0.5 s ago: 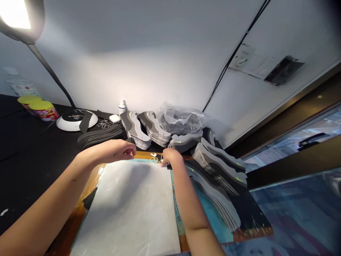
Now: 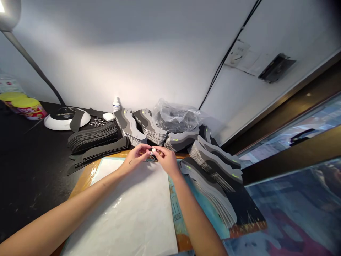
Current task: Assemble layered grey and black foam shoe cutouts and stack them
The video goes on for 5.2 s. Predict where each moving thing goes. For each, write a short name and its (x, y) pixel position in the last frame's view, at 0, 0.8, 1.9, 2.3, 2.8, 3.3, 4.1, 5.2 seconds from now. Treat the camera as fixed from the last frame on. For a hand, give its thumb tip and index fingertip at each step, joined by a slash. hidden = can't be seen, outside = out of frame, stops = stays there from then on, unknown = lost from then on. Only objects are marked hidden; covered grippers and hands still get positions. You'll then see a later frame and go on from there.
white earphones: (153, 152) (152, 152) (152, 151) (152, 151) (153, 152) (152, 152) (152, 152) (145, 154)
left hand: (151, 152)/(151, 150) (150, 155)/(150, 154) (149, 153)/(150, 151) (150, 154)/(151, 152) (150, 155)/(150, 153) (148, 154)/(146, 151) (151, 158)/(151, 155) (150, 160)/(153, 153)
right hand: (154, 152)/(152, 148) (151, 156)/(151, 154) (153, 154)/(152, 151) (150, 156)/(152, 150) (151, 157)/(151, 151) (148, 158)/(148, 160) (156, 155)/(157, 162) (153, 157)/(150, 162)

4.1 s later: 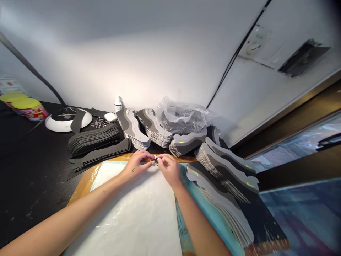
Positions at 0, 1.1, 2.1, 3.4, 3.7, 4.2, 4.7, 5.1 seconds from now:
left hand: (155, 162)/(155, 159) (154, 165)/(157, 157) (152, 162)/(157, 157) (153, 166)/(153, 155) (152, 165)/(149, 159) (152, 166)/(143, 163) (153, 166)/(139, 164) (152, 161)/(142, 160)
right hand: (161, 159)/(162, 167) (158, 162)/(153, 167) (155, 161)/(153, 162) (155, 163)/(158, 164) (155, 164)/(161, 167) (156, 166)/(161, 170) (155, 166)/(163, 173) (156, 161)/(156, 161)

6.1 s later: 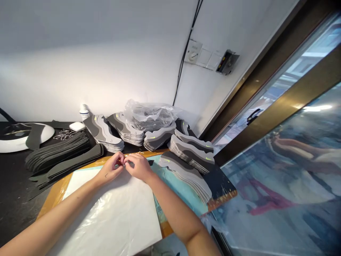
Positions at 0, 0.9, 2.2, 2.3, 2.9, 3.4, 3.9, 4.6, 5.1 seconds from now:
white earphones: (125, 161) (132, 159) stops
stack of grey and black shoe cutouts: (188, 174) (185, 170) (184, 171) (184, 172) (181, 168) (185, 167) (151, 158) (136, 157) (116, 164)
left hand: (125, 165)/(122, 164) (126, 172)/(129, 176) (125, 172)/(129, 176) (125, 172)/(129, 176) (126, 171)/(129, 176) (138, 166)/(142, 160) (162, 158)/(141, 122) (150, 168)/(140, 122) (132, 154)/(127, 130)
right hand: (126, 164)/(123, 165) (169, 171)/(174, 153) (168, 173)/(174, 153) (168, 173)/(175, 153) (171, 172)/(171, 153) (178, 154)/(175, 147) (144, 162)/(146, 138) (126, 177)/(134, 147) (114, 175)/(124, 143)

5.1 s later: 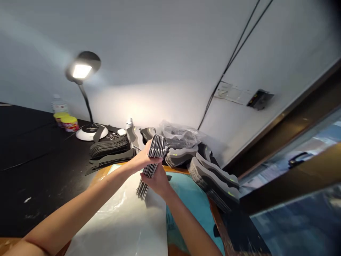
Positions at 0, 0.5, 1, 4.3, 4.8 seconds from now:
stack of grey and black shoe cutouts: (151, 164) (127, 170) (132, 177) stops
left hand: (162, 160)/(161, 141) (122, 149)/(126, 149) (127, 155)/(128, 156) unknown
right hand: (142, 175)/(155, 151) (140, 181)/(143, 169) (142, 176)/(144, 168) (136, 187)/(138, 179) (137, 186)/(138, 174)

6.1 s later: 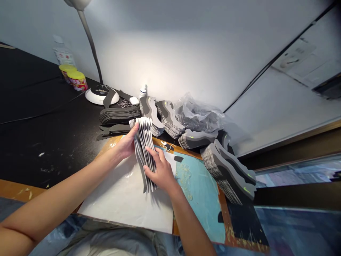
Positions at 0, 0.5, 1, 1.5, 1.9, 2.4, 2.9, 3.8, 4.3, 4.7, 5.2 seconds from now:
stack of grey and black shoe cutouts: (144, 153) (144, 153) (145, 151) (141, 145) (152, 155) (170, 162) (192, 159) (184, 150) (200, 176) (204, 178) (206, 181)
left hand: (139, 123)/(149, 130) (141, 123)/(149, 131) (143, 126)/(148, 132) (140, 130)/(149, 127) (154, 161)/(163, 134) (178, 165)/(186, 138) (184, 157)/(198, 143) (198, 143)/(206, 128) (196, 156)/(190, 153) (199, 161)/(195, 151) (191, 164)/(194, 148)
right hand: (146, 167)/(146, 148) (148, 166)/(149, 147) (141, 173)/(148, 147) (138, 174)/(161, 146) (150, 185)/(170, 158) (164, 188)/(182, 162) unknown

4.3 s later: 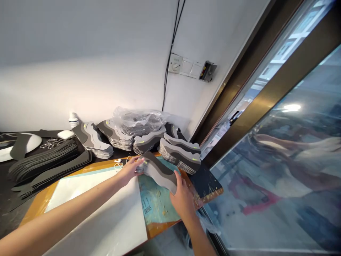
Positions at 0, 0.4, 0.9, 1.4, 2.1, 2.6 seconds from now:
stack of grey and black shoe cutouts: (158, 173) (164, 172) (166, 173) (166, 172) (166, 168) (169, 168)
left hand: (146, 158)/(144, 158) (154, 161)/(151, 153) (149, 167)/(147, 152) (149, 168)/(148, 152) (149, 164)/(149, 151) (150, 165)/(151, 155)
right hand: (174, 192)/(175, 171) (175, 187)/(181, 171) (180, 190)/(185, 177) (181, 192)/(185, 181) (182, 185)/(184, 174) (180, 154)/(180, 146)

